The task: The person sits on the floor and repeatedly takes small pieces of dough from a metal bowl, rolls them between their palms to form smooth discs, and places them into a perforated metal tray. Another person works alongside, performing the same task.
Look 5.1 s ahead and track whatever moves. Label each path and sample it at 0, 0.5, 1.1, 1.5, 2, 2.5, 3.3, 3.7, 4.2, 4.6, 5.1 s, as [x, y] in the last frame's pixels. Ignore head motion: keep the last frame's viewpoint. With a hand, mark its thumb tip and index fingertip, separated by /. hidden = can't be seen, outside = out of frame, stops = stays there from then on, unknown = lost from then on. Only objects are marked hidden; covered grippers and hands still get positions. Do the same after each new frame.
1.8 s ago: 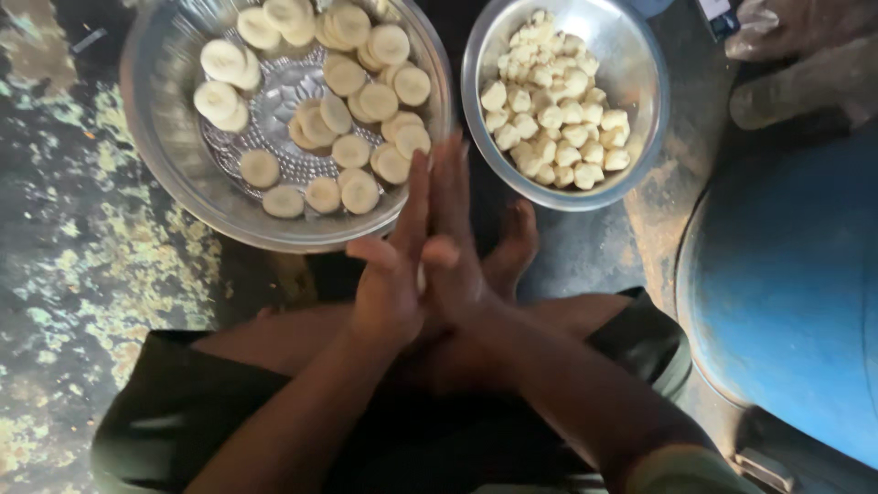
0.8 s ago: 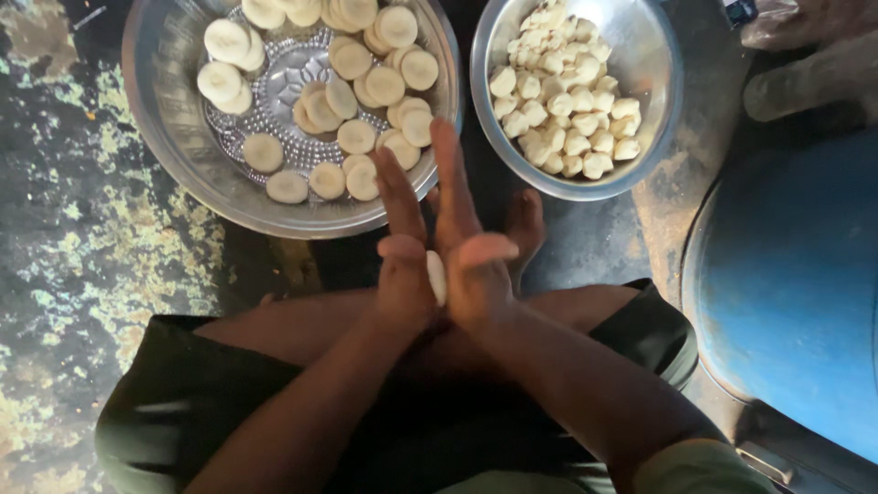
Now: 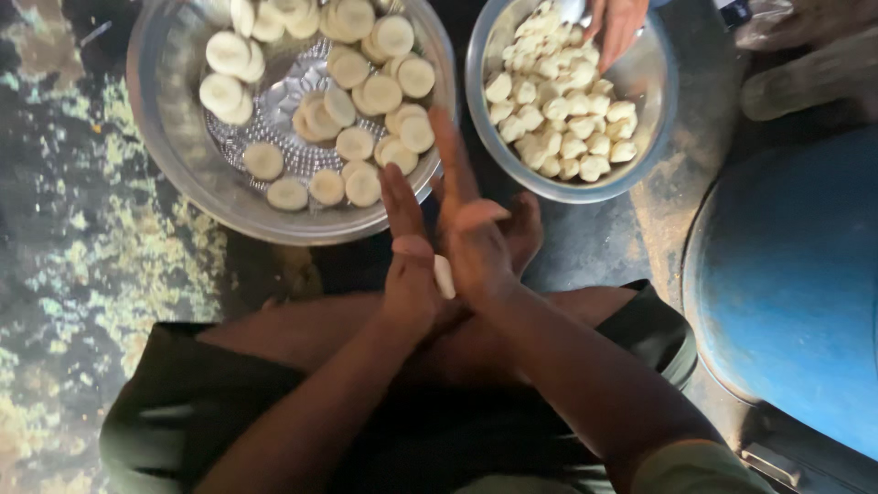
pale dough piece: [443, 276] [419, 287] [409, 204] [368, 242] [417, 320] [409, 297] hidden hidden [300, 157] stops
pale dough piece: hidden hidden hidden hidden hidden hidden hidden hidden [493, 160] [397, 267] [425, 247]
left hand: [408, 231]/[388, 172] [369, 226]/[381, 171] [347, 197]/[406, 180] [295, 196]/[368, 188] [402, 287]/[421, 211] [424, 231]/[427, 207] [174, 147]/[196, 145] [257, 139]/[268, 140] [346, 159]/[350, 154] [345, 202]/[426, 168] [387, 203]/[434, 162]
right hand: [490, 206]/[433, 149] [504, 188]/[427, 171] [416, 232]/[415, 192] [374, 293]/[373, 247] [398, 300]/[388, 214] [414, 271]/[402, 188] [395, 224]/[401, 220] [529, 175]/[526, 149] [507, 169]/[507, 147] [404, 270]/[408, 240] [441, 206]/[439, 167]

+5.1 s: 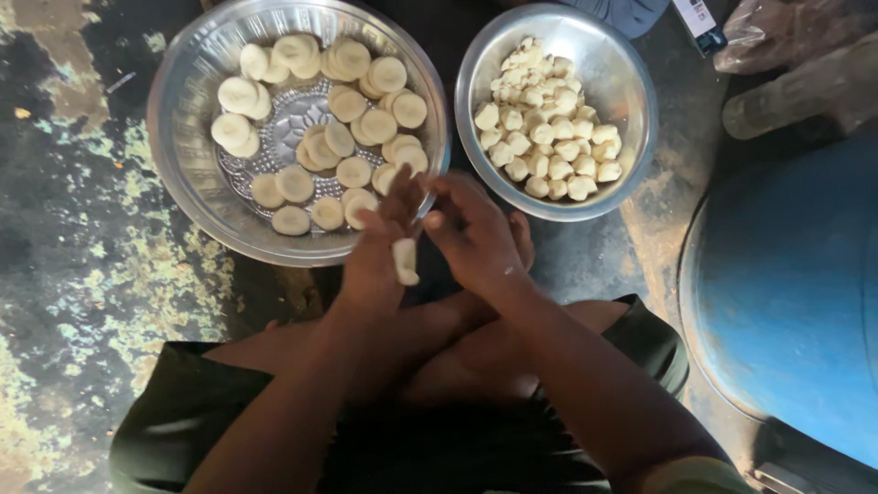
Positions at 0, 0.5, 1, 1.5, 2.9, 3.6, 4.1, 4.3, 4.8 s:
pale dough piece: [406, 261] [413, 269] [420, 278] [429, 275] [398, 222] [391, 278] [404, 321] [400, 315] [379, 291]
left hand: [364, 219]/[414, 181] [362, 250]/[408, 175] [395, 246]/[395, 172] [406, 247]/[393, 176] [350, 219]/[407, 205] [343, 221]/[417, 212] [401, 261]/[429, 214] [414, 253]/[431, 232] [208, 183]/[228, 176]
right hand: [418, 221]/[418, 185] [423, 239]/[424, 165] [444, 257]/[431, 177] [482, 225]/[446, 160] [409, 249]/[403, 202] [407, 278]/[391, 263] [375, 283]/[370, 216] [392, 280]/[383, 209] [390, 291]/[380, 272]

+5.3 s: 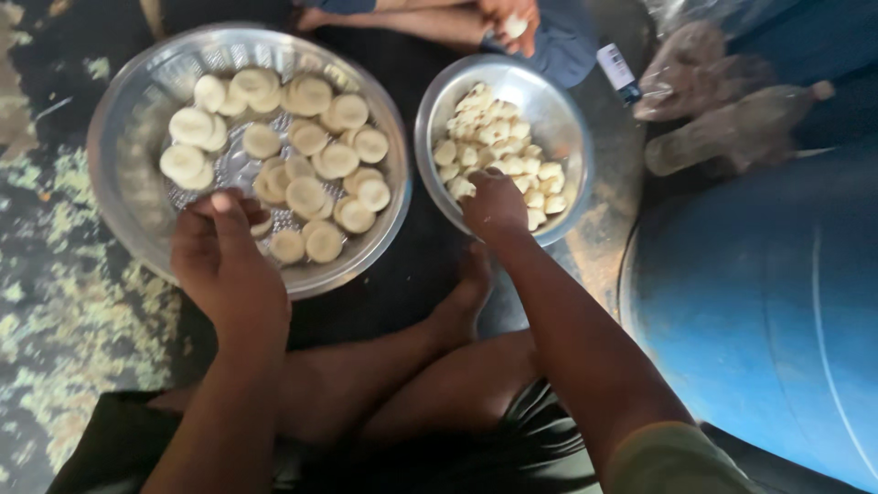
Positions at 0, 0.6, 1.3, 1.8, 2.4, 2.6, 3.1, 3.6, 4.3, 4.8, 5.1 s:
pale dough piece: hidden [452, 191] [353, 291] [366, 328] [399, 300] [399, 301] [401, 302] [398, 324] [407, 267] [375, 261] [347, 284]
left hand: [224, 199]/[237, 204] [302, 203]/[313, 202] [299, 237]/[387, 213] [349, 272]/[361, 231] [360, 276]/[384, 214] [415, 277]/[390, 223] [402, 263]/[377, 209] [384, 263]/[349, 215] [366, 243]/[424, 253] [313, 234]/[357, 224] [273, 240]/[331, 223]
right hand: [464, 201]/[468, 185] [460, 207]/[466, 186] [366, 291]/[378, 281] [373, 329]/[357, 228] [448, 254]/[428, 191] [410, 297]/[398, 211] [453, 271]/[401, 204] [445, 246]/[372, 213] [433, 207]/[431, 177] [388, 266]/[379, 246] [357, 325]/[342, 286]

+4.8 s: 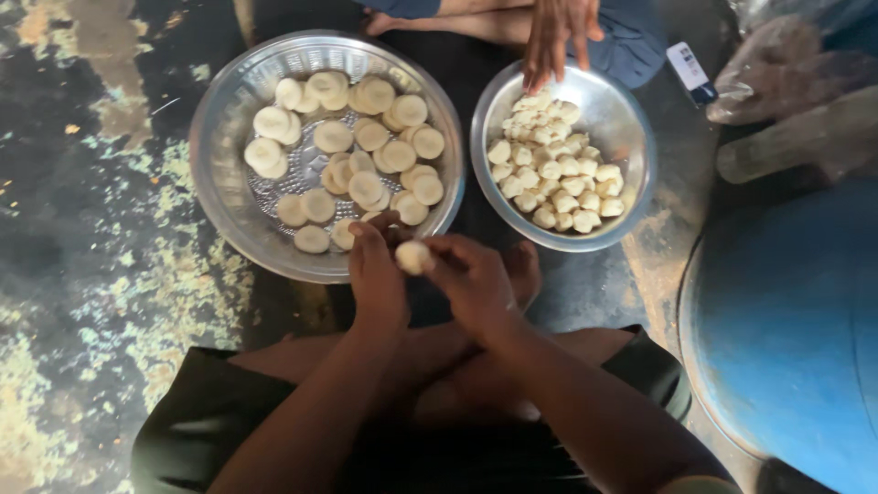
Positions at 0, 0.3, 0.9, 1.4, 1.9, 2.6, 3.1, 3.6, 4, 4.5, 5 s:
pale dough piece: [413, 257] [386, 276] [424, 320] [397, 273] [334, 207] stops
pale dough piece: hidden hidden hidden hidden hidden [507, 185] [407, 285] [408, 272] [428, 310] [442, 308] [457, 306]
left hand: [356, 226]/[398, 220] [320, 229]/[373, 217] [439, 273]/[446, 252] [380, 203]/[368, 196] [249, 182]/[243, 179] [300, 189]/[302, 191] [369, 222]/[432, 207] [366, 228]/[433, 211] [377, 255]/[417, 220] [419, 272]/[433, 241] [447, 270]/[426, 223]
right hand: [424, 260]/[417, 241] [391, 312]/[380, 275] [415, 272]/[410, 229] [409, 268]/[404, 257] [434, 222]/[434, 210] [508, 184]/[519, 180] [409, 301]/[416, 278] [418, 272]/[426, 264] [433, 309]/[425, 223] [459, 286]/[456, 205] [458, 284]/[472, 209]

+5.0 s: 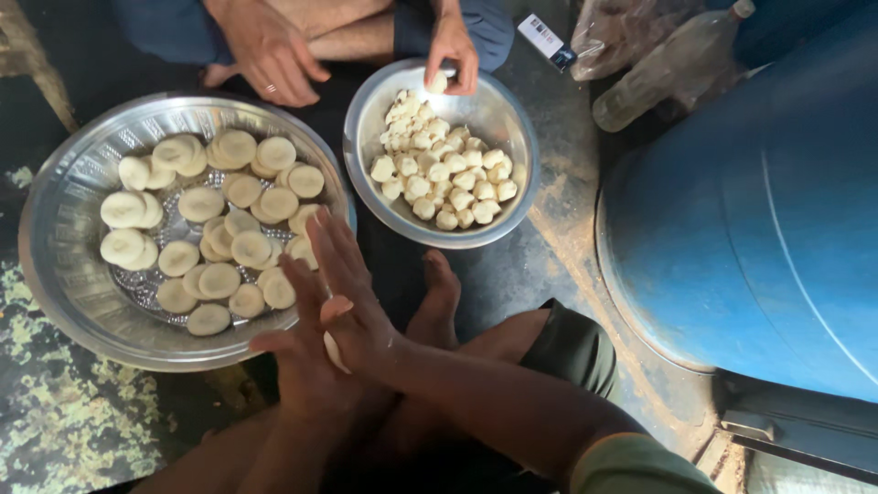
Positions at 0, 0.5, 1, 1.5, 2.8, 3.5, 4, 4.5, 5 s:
pale dough piece: [335, 351] [330, 360] [324, 368] [328, 337] [304, 361] [327, 373] [277, 319] [241, 278] [241, 278]
left hand: [315, 316]/[289, 270] [286, 308]/[279, 268] [295, 303]/[282, 265] [270, 316]/[267, 265] [263, 303]/[331, 285] [320, 301]/[336, 285] [75, 295]/[95, 287] [134, 282]/[145, 284] [206, 274]/[210, 270]
right hand: [312, 336]/[315, 248] [330, 343]/[298, 253] [346, 318]/[279, 253] [342, 270]/[292, 253] [291, 367]/[288, 347] [292, 325]/[277, 272] [287, 312]/[285, 299] [404, 221]/[414, 211] [384, 214]/[389, 206]

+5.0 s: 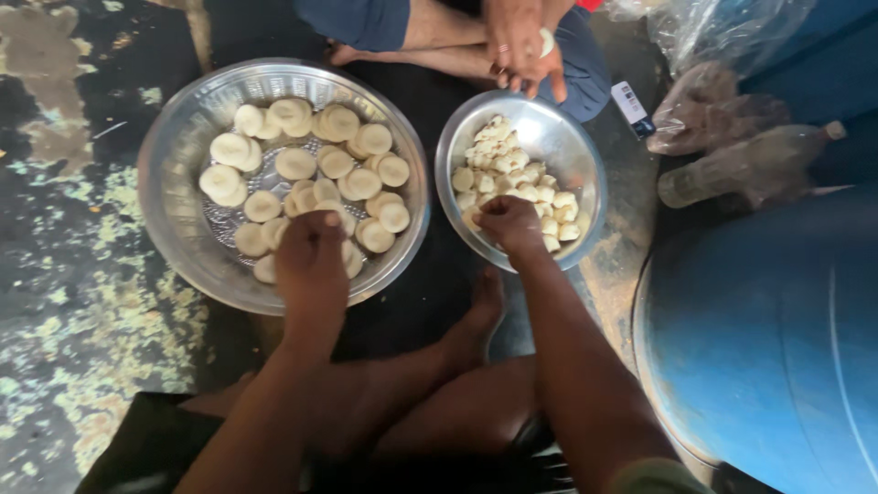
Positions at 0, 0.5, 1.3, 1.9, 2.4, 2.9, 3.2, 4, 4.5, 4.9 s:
pale dough piece: [472, 218] [398, 307] [412, 308] [425, 308] [416, 323] [423, 311] [418, 315] [391, 256] [367, 289] [424, 346]
left hand: [336, 220]/[336, 218] [362, 255]/[434, 237] [412, 276]/[409, 233] [440, 271]/[435, 219] [406, 260]/[364, 214] [391, 271]/[364, 225] [401, 276]/[360, 228] [341, 243]/[394, 230] [295, 240]/[350, 216] [418, 275]/[468, 264]
right hand: [475, 220]/[480, 214] [400, 314]/[412, 295] [445, 320]/[413, 235] [483, 251]/[461, 196] [458, 276]/[412, 225] [420, 287]/[413, 210] [438, 274]/[404, 208] [404, 277]/[397, 241] [378, 323]/[368, 287] [418, 313]/[401, 259]

